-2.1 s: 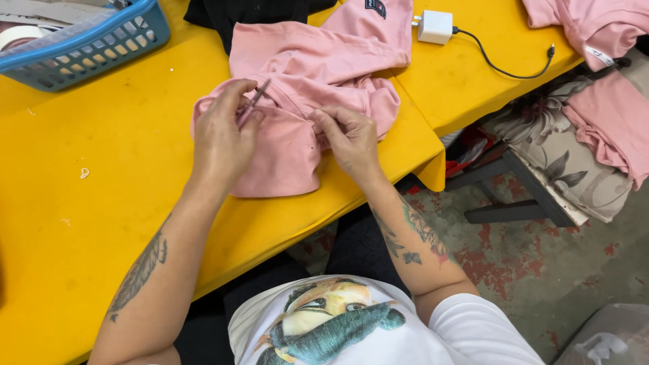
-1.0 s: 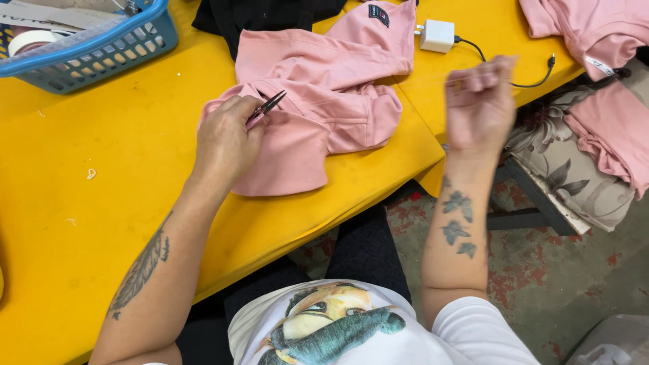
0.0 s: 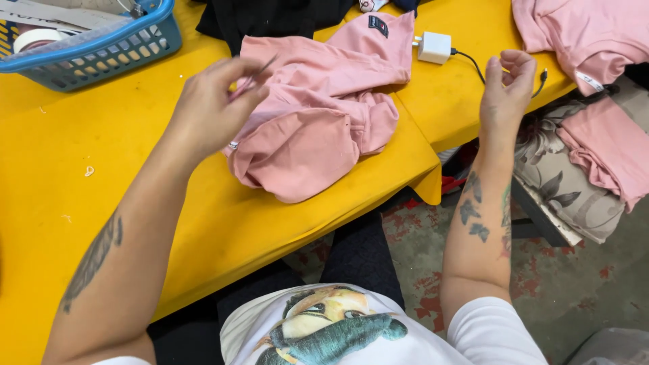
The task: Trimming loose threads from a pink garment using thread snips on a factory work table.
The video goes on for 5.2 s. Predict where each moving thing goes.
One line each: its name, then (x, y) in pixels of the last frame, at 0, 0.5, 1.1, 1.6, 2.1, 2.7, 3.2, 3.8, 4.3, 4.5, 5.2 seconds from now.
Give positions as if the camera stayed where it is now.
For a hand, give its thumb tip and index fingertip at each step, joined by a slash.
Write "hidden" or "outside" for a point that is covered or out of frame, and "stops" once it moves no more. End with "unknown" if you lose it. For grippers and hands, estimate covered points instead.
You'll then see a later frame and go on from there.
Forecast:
pink garment: (319, 103) (308, 109) (306, 117) (300, 113) (301, 111) stops
thread snips: (251, 79) (209, 125) (223, 97) (273, 150) (273, 147) (275, 144) (274, 138) (280, 144) (279, 141) (276, 138) (287, 148)
left hand: (263, 90)/(266, 73) (213, 136)/(208, 128) (239, 106)/(239, 94) (279, 158)/(272, 131) (279, 154)/(274, 128) (280, 147)/(278, 122) (273, 142)/(279, 125) (285, 151)/(280, 128) (284, 147)/(279, 125) (277, 141)/(276, 122) (292, 156)/(286, 134)
right hand: (497, 59)/(506, 56) (289, 112)/(284, 104) (299, 138)/(294, 121) (281, 134)/(272, 127) (284, 133)/(276, 125) (286, 134)/(278, 127) (286, 134)/(280, 128) (291, 130)/(282, 124) (289, 132)/(282, 124) (283, 140)/(282, 133) (296, 139)/(291, 132)

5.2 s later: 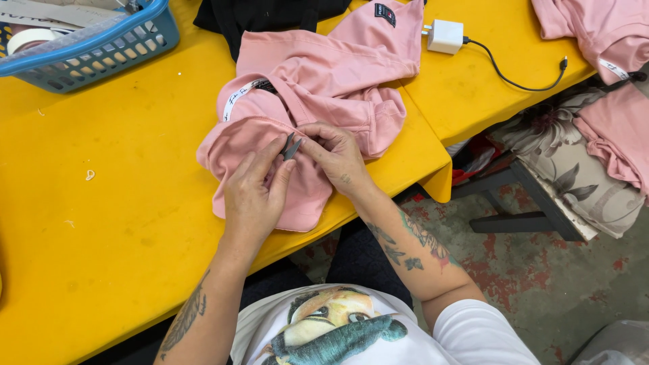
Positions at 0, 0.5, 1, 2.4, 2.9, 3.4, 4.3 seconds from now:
thread snips: (288, 151) (290, 151) (285, 147) (290, 149) (287, 143) (270, 138) (290, 149)
left hand: (293, 159)/(286, 136) (293, 161)/(287, 137) (286, 156)/(286, 134) (294, 157)/(290, 135) (287, 147)/(288, 127) (278, 146)/(273, 121) (293, 158)/(290, 133)

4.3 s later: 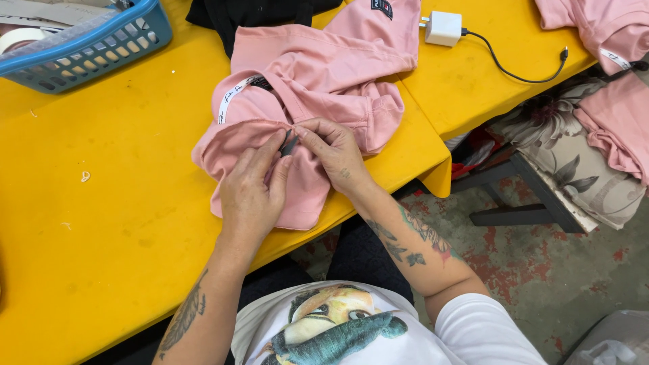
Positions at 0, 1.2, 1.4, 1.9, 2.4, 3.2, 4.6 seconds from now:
thread snips: (286, 147) (282, 145) (282, 145) (282, 144) (283, 148) (285, 149) (270, 135)
left hand: (289, 155)/(285, 131) (286, 152)/(281, 128) (287, 152)/(281, 128) (284, 151)/(283, 127) (286, 157)/(284, 132) (286, 155)/(284, 131) (279, 138)/(274, 136)

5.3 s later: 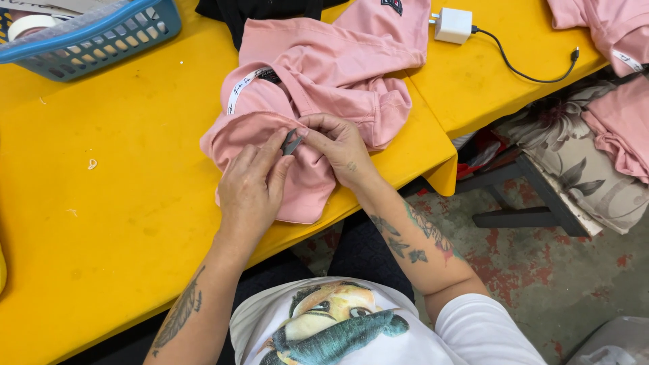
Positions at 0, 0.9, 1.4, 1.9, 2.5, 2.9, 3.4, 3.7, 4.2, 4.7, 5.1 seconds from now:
thread snips: (288, 146) (291, 140) (281, 136) (290, 142) (289, 139) (288, 141) (289, 140) (290, 138) (282, 128) (300, 129) (277, 126)
left hand: (290, 156)/(286, 131) (294, 149)/(291, 123) (283, 145)/(283, 122) (294, 152)/(290, 128) (287, 146)/(292, 124) (291, 149)/(287, 124) (294, 148)/(289, 124) (294, 145)/(290, 121) (287, 131)/(287, 116) (292, 131)/(292, 123) (290, 138)/(296, 138)
right hand: (299, 128)/(296, 121) (299, 130)/(297, 122) (295, 136)/(295, 118) (299, 132)/(296, 121) (303, 127)/(299, 119) (301, 128)/(297, 120) (300, 128)/(297, 119) (300, 127)/(298, 119) (300, 129)/(298, 120) (298, 136)/(296, 134) (298, 132)/(293, 123)

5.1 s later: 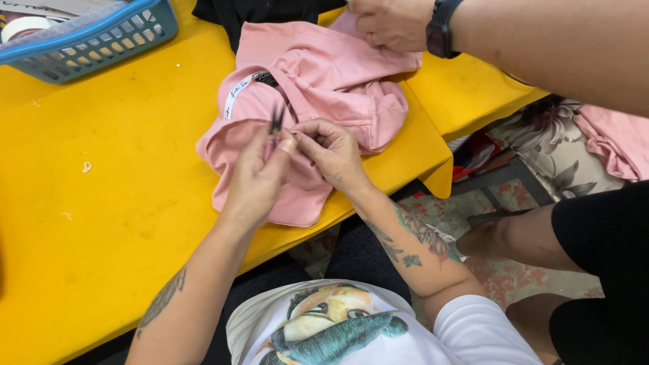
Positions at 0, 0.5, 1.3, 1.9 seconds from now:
thread snips: (275, 129) (246, 113) (304, 157) (296, 149)
left hand: (288, 141)/(294, 141) (260, 121)/(256, 87) (311, 168)/(306, 143) (296, 157)/(292, 135)
right hand: (296, 134)/(291, 126) (325, 108)/(313, 109) (300, 130)/(305, 126) (304, 137)/(301, 130)

